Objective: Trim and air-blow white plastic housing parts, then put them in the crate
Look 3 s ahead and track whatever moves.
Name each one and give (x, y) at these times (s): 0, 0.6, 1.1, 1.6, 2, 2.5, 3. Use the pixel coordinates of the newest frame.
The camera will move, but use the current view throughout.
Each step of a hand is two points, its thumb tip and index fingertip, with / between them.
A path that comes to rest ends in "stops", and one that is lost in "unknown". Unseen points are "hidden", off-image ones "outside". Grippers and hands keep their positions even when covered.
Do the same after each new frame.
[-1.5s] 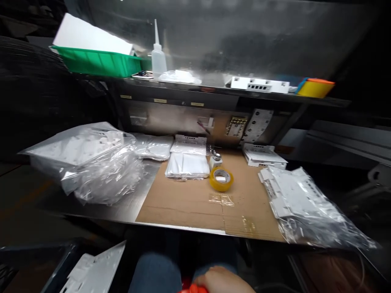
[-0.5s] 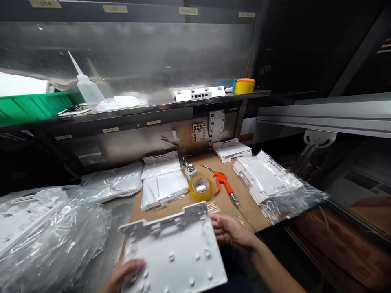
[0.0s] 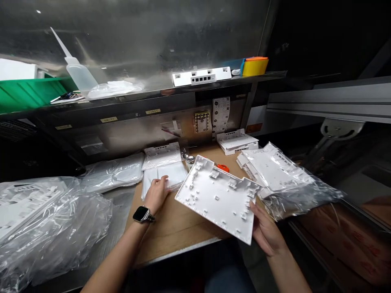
white plastic housing: (219, 198) (223, 200) (167, 235) (164, 221) (172, 210) (200, 198) (205, 206)
left hand: (174, 187)/(171, 181) (162, 175)/(160, 176) (178, 184)/(174, 185) unknown
right hand: (248, 202)/(242, 196) (252, 201)/(246, 194) (199, 199)/(194, 199) (190, 191)/(185, 193) (202, 191)/(199, 189) (214, 218)/(224, 200) (214, 213)/(223, 199)

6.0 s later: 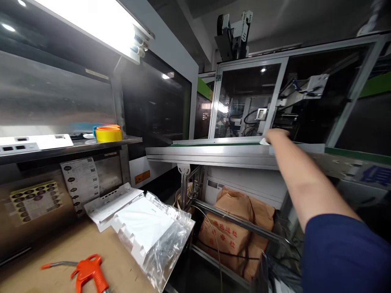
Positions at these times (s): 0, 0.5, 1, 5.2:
white plastic housing: (266, 140) (218, 168) (97, 239) hidden

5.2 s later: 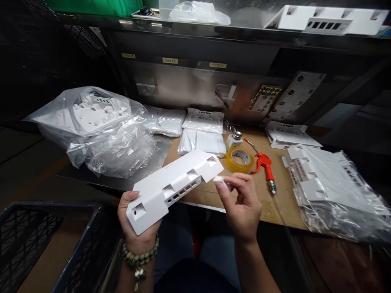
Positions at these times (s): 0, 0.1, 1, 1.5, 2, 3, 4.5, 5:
white plastic housing: hidden (174, 187) (175, 185) (171, 180) (179, 190) (196, 183) (192, 168) (188, 168)
small white wiping pad: (219, 180) (205, 184) (186, 196) (221, 206) (241, 177) (272, 173) (198, 200) (180, 206)
right hand: (219, 183)/(220, 179) (207, 188)/(207, 183) (188, 199)/(187, 193) (221, 208)/(220, 198) (246, 174)/(235, 174) (282, 169)/(269, 170) (201, 206)/(198, 194) (184, 211)/(179, 206)

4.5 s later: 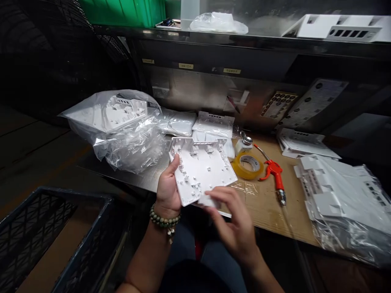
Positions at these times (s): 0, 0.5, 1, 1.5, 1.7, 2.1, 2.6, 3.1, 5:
white plastic housing: (202, 169) (198, 169) (184, 175) (183, 184) (187, 195) (192, 197) (203, 189) (213, 157) (225, 187)
small white wiping pad: (206, 200) (189, 204) (247, 184) (255, 180) (267, 161) (253, 159) (221, 154) (245, 158) hidden
left hand: (180, 153)/(200, 148) (179, 155)/(194, 148) (148, 159)/(170, 163) (145, 166)/(165, 167) (149, 172)/(166, 160) (155, 176)/(167, 159) (199, 172)/(193, 154) (214, 174)/(214, 153) (192, 172)/(195, 167)
right hand: (209, 206)/(207, 194) (192, 209)/(188, 204) (249, 187)/(247, 184) (252, 181)/(249, 180) (259, 165)/(256, 162) (251, 163)/(248, 161) (220, 163)/(218, 157) (236, 168)/(241, 162) unknown

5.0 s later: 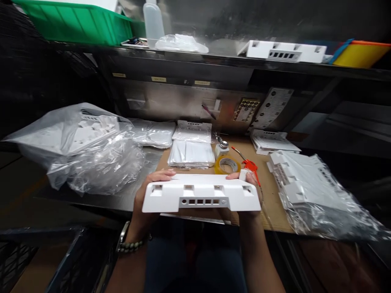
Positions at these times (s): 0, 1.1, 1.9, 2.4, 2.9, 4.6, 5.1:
orange air blow gun: (250, 167) (250, 167) (234, 224) (184, 269) (189, 253) (231, 214) (255, 167)
white plastic housing: (202, 195) (173, 197) (129, 236) (113, 250) (110, 259) hidden (178, 214)
left hand: (167, 186)/(170, 180) (138, 192)/(139, 190) unknown

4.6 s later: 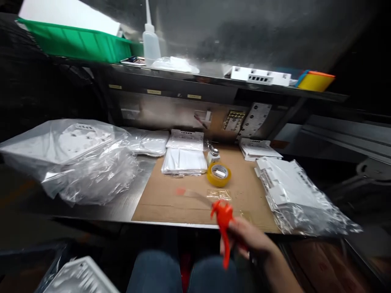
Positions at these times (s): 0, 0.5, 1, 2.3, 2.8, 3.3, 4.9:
orange air blow gun: (223, 216) (240, 174) stops
white plastic housing: hidden (172, 221) (240, 200) (243, 204) (226, 196) (207, 187) (55, 77)
right hand: (224, 218)/(221, 232) (231, 195)/(223, 190) (275, 205)/(260, 199) (275, 210)/(264, 205) unknown

